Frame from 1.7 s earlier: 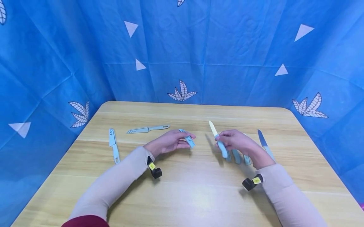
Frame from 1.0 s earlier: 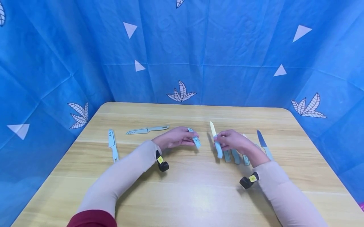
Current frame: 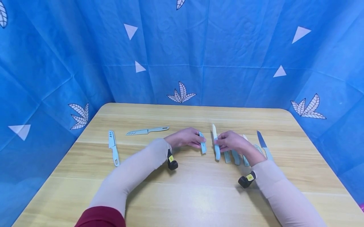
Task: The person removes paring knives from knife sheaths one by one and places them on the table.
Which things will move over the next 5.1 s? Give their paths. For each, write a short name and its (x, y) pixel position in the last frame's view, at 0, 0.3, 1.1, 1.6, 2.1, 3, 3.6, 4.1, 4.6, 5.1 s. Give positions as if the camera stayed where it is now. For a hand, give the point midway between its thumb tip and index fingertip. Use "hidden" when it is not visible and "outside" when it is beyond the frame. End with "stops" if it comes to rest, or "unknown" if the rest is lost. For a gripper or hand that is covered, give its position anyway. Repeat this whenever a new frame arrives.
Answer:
narrow light blue knife sheath: (203, 144) (205, 146) (207, 147) (207, 149) stops
left hand: (202, 142) (204, 144) (206, 146) (207, 146) (206, 146) (198, 141) (190, 138) (182, 135) (173, 133) (164, 133)
right hand: (213, 144) (212, 144) (212, 145) (213, 147) (213, 147) (214, 146) (215, 148) (215, 147) (213, 142) (201, 139)

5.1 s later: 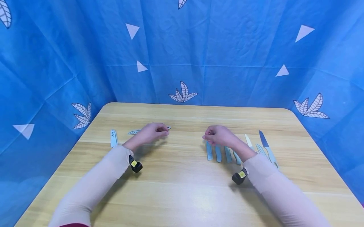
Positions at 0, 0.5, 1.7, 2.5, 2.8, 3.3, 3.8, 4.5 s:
wide pale blue slotted knife sheath: (137, 132) hidden (141, 131) (143, 134) (145, 136) (145, 136) (149, 135) (152, 133)
paring knife with pale blue handle and hanging hole: (153, 130) (153, 130) (152, 129) (154, 131) (155, 135) (156, 134) (159, 134) (162, 132)
left hand: (166, 133) (157, 131) (141, 131) (144, 134) (145, 137) (147, 136) (151, 135) (154, 133)
right hand: (202, 138) (189, 137) (170, 132) (166, 133) (164, 132) (165, 134) (166, 134) (170, 132)

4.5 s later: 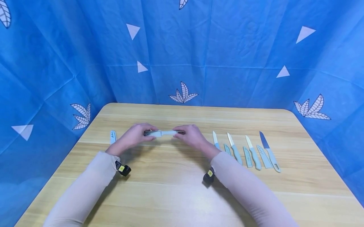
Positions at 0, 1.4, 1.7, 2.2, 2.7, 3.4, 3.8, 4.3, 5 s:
wide pale blue slotted knife sheath: (152, 134) (163, 142) (165, 144) (167, 146) stops
paring knife with pale blue handle and hanging hole: (163, 133) (174, 143) (176, 145) (178, 148) (180, 150) stops
left hand: (154, 134) (165, 143) (167, 145) (169, 147) (170, 149) (168, 145) (164, 143) (165, 142) (166, 140)
right hand: (170, 133) (174, 145) (176, 147) (176, 151) stops

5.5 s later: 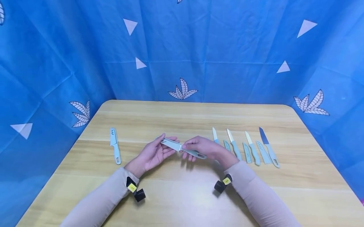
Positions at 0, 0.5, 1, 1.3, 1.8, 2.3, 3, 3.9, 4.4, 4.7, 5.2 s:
paring knife with pale blue handle and hanging hole: (183, 148) (185, 149) (186, 151) (186, 151) (187, 150) (188, 151) (190, 150) (191, 150) (192, 150) (193, 150) (196, 150)
right hand: (179, 151) (181, 152) (182, 154) (183, 154) (184, 153) (185, 154) (186, 153) (188, 153) (189, 153) (190, 153) (194, 153)

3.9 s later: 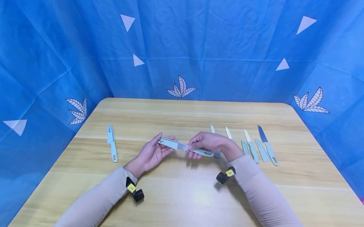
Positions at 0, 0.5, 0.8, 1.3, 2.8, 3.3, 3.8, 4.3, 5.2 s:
wide pale blue slotted knife sheath: (168, 143) (167, 142) (167, 142) (167, 142) (162, 138) (162, 140) (165, 140) (168, 139) (173, 136)
paring knife with pale blue handle and hanging hole: (189, 148) (190, 148) (191, 148) (194, 148) (201, 147) (200, 140) (200, 138) (198, 136) (194, 132)
left hand: (164, 136) (163, 135) (163, 135) (163, 134) (157, 131) (158, 132) (161, 133) (164, 132) (172, 129)
right hand: (185, 151) (187, 150) (188, 150) (192, 151) (199, 150) (198, 143) (197, 139) (194, 137) (191, 133)

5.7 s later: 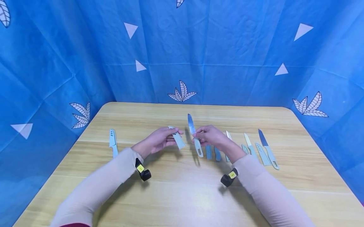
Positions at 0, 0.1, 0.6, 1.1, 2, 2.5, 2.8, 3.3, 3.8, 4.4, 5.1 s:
wide pale blue slotted knife sheath: (177, 138) (178, 138) (181, 139) (183, 141) (188, 144) (190, 145) stops
left hand: (177, 131) (178, 132) (180, 132) (183, 134) (188, 138) (190, 139) (190, 140) (190, 141) (188, 142) (187, 141) (179, 141)
right hand: (191, 136) (192, 136) (193, 138) (193, 138) (196, 140) (196, 141) (196, 141) (196, 142) (197, 142) (197, 143) (192, 138)

